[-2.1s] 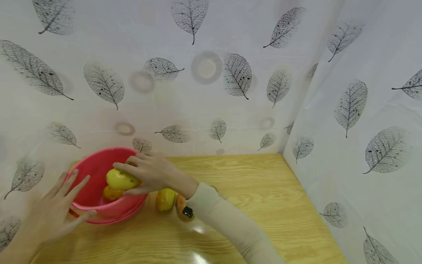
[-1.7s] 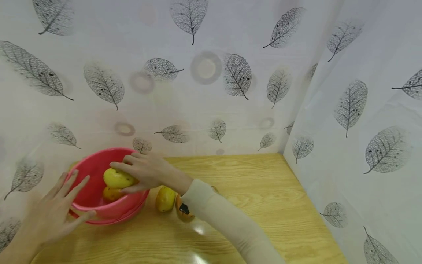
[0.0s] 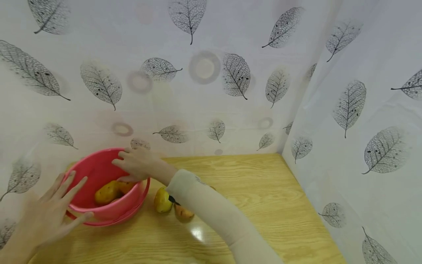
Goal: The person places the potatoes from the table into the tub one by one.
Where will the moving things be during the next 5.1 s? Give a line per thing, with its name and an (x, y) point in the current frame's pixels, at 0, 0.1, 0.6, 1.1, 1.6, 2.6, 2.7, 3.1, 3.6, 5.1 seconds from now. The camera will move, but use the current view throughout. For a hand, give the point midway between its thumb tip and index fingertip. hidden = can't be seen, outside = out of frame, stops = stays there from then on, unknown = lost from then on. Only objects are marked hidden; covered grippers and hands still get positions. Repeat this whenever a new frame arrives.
right hand: (116, 174) (115, 174) (121, 174) (130, 180) (141, 184) (176, 195) (179, 197) (189, 200) (194, 203) (201, 200)

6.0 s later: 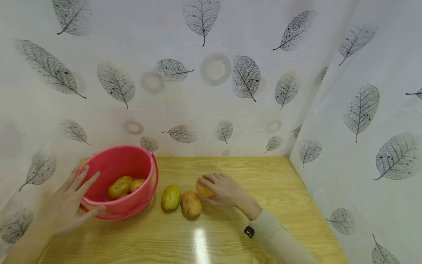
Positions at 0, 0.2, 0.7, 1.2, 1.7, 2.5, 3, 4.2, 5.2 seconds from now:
orange-brown oblong potato: (206, 188) (204, 187) (197, 184) (190, 180) (183, 176) (163, 173) (145, 176) (125, 178) (128, 180)
right hand: (201, 190) (198, 189) (191, 187) (184, 182) (176, 177) (156, 177) (138, 179) (117, 180) (119, 179)

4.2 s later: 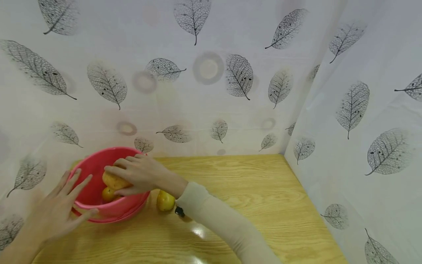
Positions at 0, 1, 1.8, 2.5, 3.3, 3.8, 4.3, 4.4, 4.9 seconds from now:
orange-brown oblong potato: (117, 180) (121, 182) (120, 194) stops
right hand: (110, 183) (112, 181) (125, 179) (143, 187) (170, 201) (178, 210) (180, 211) stops

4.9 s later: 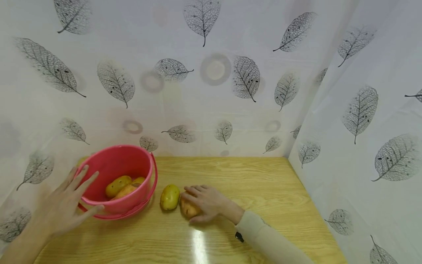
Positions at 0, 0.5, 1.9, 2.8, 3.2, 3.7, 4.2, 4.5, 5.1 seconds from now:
plump reddish-brown potato: (191, 206) (191, 206) (197, 207) (184, 189) (170, 185) (151, 177) (136, 173) (131, 169) (127, 168)
right hand: (185, 208) (185, 209) (191, 211) (178, 193) (164, 187) (144, 181) (128, 176) (124, 172) (120, 170)

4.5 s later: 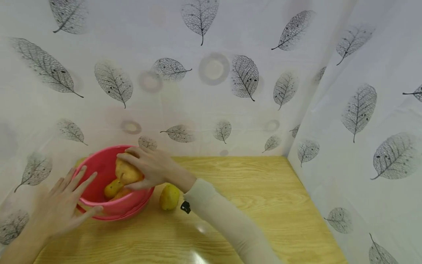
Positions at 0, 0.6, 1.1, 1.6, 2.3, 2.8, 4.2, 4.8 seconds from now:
right hand: (122, 172) (119, 170) (119, 170) (121, 170) (126, 181) (140, 190) (165, 200) (163, 200)

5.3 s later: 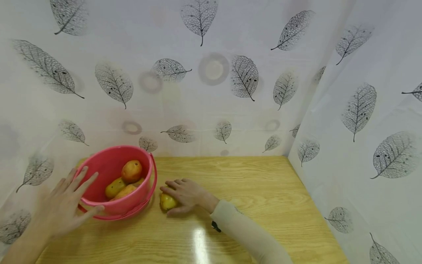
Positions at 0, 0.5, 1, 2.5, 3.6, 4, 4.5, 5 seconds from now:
greenish-yellow potato: (169, 199) (169, 200) (170, 202) (178, 190) (167, 165) (158, 165) (143, 170) (133, 171)
right hand: (163, 200) (162, 201) (164, 205) (172, 194) (161, 170) (151, 169) (135, 175) (126, 175)

